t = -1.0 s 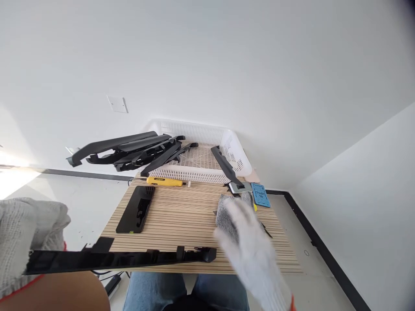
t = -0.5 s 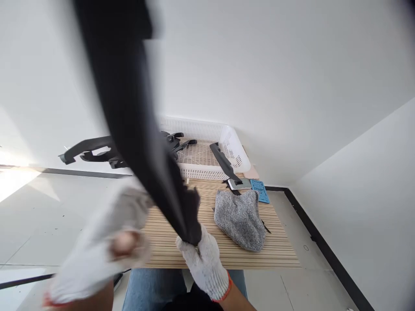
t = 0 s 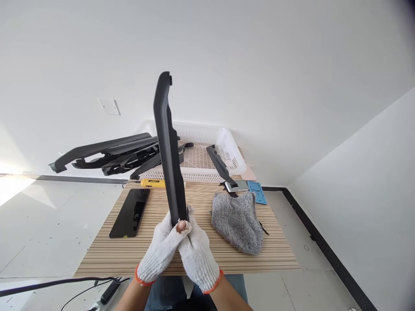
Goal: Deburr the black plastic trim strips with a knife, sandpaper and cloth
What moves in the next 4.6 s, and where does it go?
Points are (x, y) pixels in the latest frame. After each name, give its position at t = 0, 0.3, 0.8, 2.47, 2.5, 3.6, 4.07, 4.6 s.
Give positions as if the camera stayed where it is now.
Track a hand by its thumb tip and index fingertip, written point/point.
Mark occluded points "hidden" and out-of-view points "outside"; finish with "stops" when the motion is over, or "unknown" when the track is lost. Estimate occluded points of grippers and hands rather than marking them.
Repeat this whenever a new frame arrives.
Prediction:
curved black trim strip with hooked end: (170, 160) (190, 179) (185, 197) (182, 200) (182, 200) (189, 203) stops
grey cloth: (237, 222) (237, 222) (236, 217) (172, 216) stops
black caliper: (263, 228) (263, 228) (263, 228) (263, 228) (263, 228) (236, 195) (286, 202) (245, 204)
left hand: (187, 220)/(189, 211) (188, 225)/(184, 207) (184, 222)/(188, 210) (182, 229)/(192, 227) (181, 229)/(192, 227) (189, 233)/(198, 229) (189, 229)/(194, 235) (186, 229)/(188, 238)

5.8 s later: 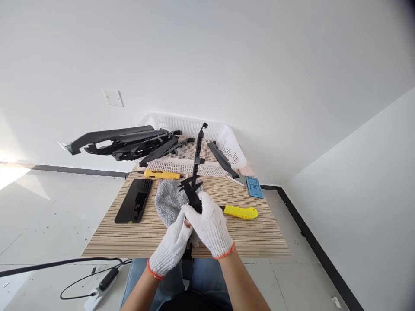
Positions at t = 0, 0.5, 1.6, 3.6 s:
curved black trim strip with hooked end: (194, 180) (193, 196) (189, 192) hidden
black caliper: (196, 202) (214, 202) (205, 179) (206, 181)
left hand: (193, 219)/(197, 209) (195, 217)/(194, 206) (193, 217)/(196, 220) unknown
right hand: (186, 207)/(192, 203) (207, 195)/(201, 188) (198, 179)/(198, 177) (202, 178)/(198, 180)

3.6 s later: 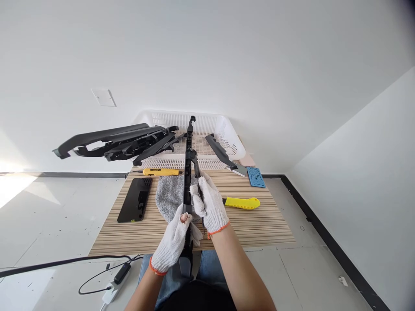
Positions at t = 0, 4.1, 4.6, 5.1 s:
curved black trim strip with hooked end: hidden (266, 130) (223, 142) (223, 150)
wide ribbed black trim strip: (170, 144) (170, 144) (170, 144) (175, 138)
black caliper: (198, 175) (199, 211) stops
right hand: (198, 173)/(195, 174) (324, 165)/(323, 164) (236, 166)/(232, 152) (170, 158)/(161, 145)

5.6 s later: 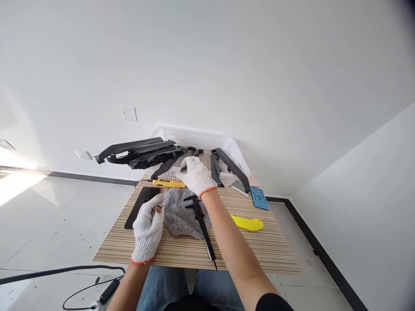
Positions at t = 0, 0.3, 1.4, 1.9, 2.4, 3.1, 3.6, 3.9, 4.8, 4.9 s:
curved black trim strip with hooked end: (233, 167) (233, 167) (233, 167) (233, 167) (245, 170) (242, 169) stops
wide ribbed black trim strip: (187, 155) (187, 156) hidden (182, 194) (178, 195) (187, 201) (182, 199) (182, 198) (182, 200) (183, 201)
curved black trim strip: (215, 169) (215, 169) (215, 169) (215, 169) (233, 171) stops
black caliper: (203, 225) (203, 225) (203, 225) (203, 225) (203, 225) (203, 225) (203, 225) (203, 225) (222, 210) (245, 204)
bright yellow utility knife: (245, 224) (245, 224) (245, 224) (245, 224) (245, 224) (245, 224) (239, 221) (236, 212) stops
right hand: (178, 172)/(182, 168) (185, 163)/(186, 155) unknown

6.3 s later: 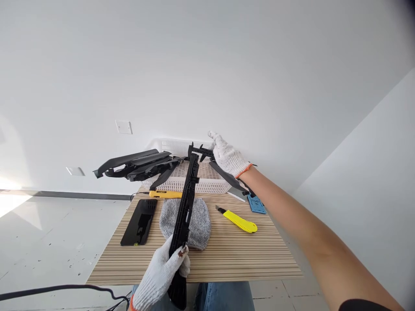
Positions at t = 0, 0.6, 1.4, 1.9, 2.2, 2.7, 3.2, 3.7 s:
black caliper: (213, 154) (210, 153) (210, 155) (209, 154) (211, 154) (211, 162) (210, 167) (229, 168)
left hand: (187, 245)/(183, 259) (187, 240)/(182, 259) (188, 241)/(182, 259) (186, 242)/(182, 258) (185, 244)/(182, 261) (187, 245)/(182, 260) (186, 242)/(181, 255) (190, 244)/(183, 244)
right hand: (214, 148)/(206, 134) (209, 158)/(197, 151) (212, 154)/(206, 157) (212, 152)/(213, 162) (214, 151)/(217, 164) (218, 152)/(216, 152) (215, 157)/(214, 154) (243, 159)/(242, 175)

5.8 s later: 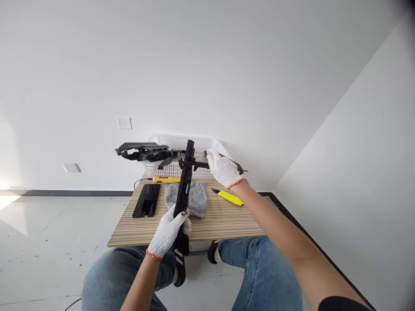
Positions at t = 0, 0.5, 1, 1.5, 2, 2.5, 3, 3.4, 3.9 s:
wide ribbed black trim strip: (184, 192) (184, 193) (184, 188) (181, 186) (182, 187) (184, 187) (185, 189) (188, 185) (189, 184)
black caliper: (205, 164) (205, 167) (200, 175) (199, 183) (199, 182) (199, 184) (184, 214) (188, 194) (203, 179)
left hand: (191, 210)/(186, 215) (189, 210)/(186, 219) (188, 211)/(186, 221) (187, 208)/(187, 214) (187, 208)/(185, 216) (188, 208)/(186, 217) (192, 209)/(187, 213) (196, 220)/(194, 210) (195, 227)/(195, 211)

